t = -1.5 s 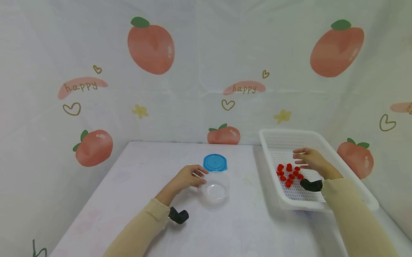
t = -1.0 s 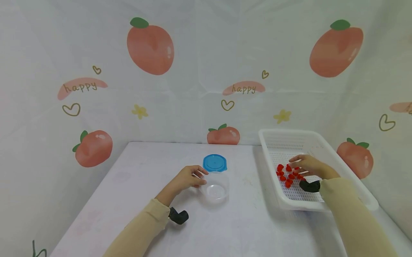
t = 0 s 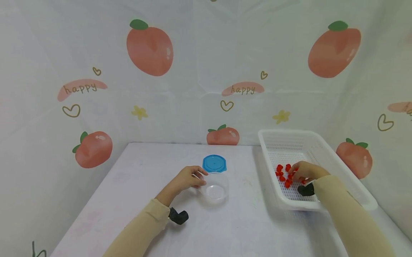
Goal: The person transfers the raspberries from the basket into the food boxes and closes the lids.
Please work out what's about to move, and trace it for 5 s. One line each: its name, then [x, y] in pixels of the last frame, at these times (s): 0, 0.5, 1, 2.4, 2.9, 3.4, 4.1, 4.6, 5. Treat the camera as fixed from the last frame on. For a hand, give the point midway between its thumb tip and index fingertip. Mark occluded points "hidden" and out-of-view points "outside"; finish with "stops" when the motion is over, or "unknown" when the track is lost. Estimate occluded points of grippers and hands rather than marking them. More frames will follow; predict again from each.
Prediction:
red raspberry: [290, 177] [290, 176] [290, 176] [284, 150] [269, 144] [251, 147] [228, 164] [223, 174] [222, 176]
right hand: [291, 179] [290, 180] [290, 179] [283, 151] [269, 146] [250, 150] [226, 167] [221, 176] [220, 178]

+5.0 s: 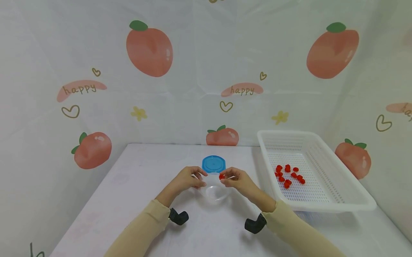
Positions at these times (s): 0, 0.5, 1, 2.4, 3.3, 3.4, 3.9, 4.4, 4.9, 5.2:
red raspberry: [221, 176] [221, 178] [221, 194] stops
right hand: [220, 178] [219, 181] [220, 181] [220, 179] [260, 138] [268, 134] [285, 142] [281, 162] [280, 176] [282, 178]

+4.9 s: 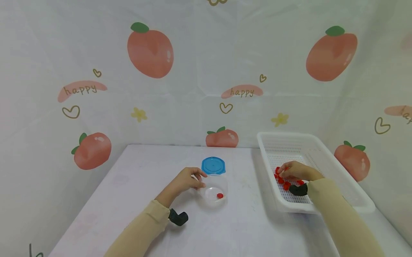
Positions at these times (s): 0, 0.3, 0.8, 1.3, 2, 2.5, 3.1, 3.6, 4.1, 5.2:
red raspberry: [279, 176] [279, 176] [280, 176] [281, 176] [281, 166] [284, 154] [270, 141] [254, 145] [233, 163] [222, 183]
right hand: [280, 178] [282, 179] [281, 180] [282, 181] [280, 168] [283, 154] [272, 140] [253, 147] [233, 164] [220, 185]

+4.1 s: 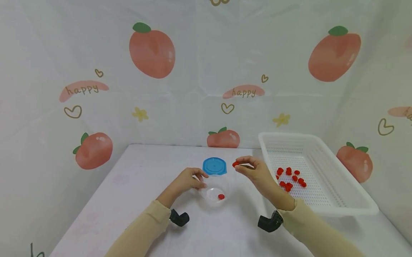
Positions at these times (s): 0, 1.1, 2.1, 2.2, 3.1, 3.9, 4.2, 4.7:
red raspberry: [235, 164] [224, 184] [223, 184] [223, 184] [211, 196] stops
right hand: [234, 165] [221, 186] [221, 185] [221, 186] [221, 185] [230, 169] [242, 155] [278, 137]

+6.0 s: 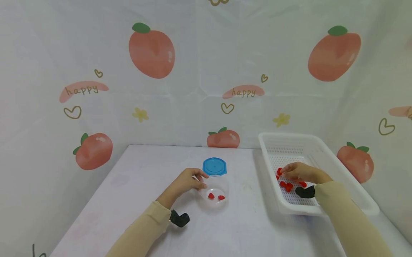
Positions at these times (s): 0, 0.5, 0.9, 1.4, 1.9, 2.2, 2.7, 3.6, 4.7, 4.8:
red raspberry: [283, 184] [283, 184] [283, 184] [283, 182] [283, 167] [286, 156] [287, 143] [256, 142] [225, 175] [225, 176]
right hand: [282, 178] [283, 185] [283, 187] [283, 186] [283, 171] [285, 159] [286, 144] [254, 144] [222, 177] [222, 178]

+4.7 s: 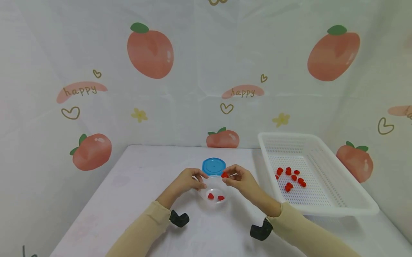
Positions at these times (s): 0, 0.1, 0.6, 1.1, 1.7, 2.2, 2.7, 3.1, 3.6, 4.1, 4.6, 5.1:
red raspberry: [225, 175] [225, 176] [224, 182] [223, 184] [222, 185] [208, 192] stops
right hand: [222, 177] [221, 178] [220, 184] [219, 185] [218, 187] [219, 187] [219, 187] [219, 185] [222, 175] [242, 148] [271, 132] [276, 144]

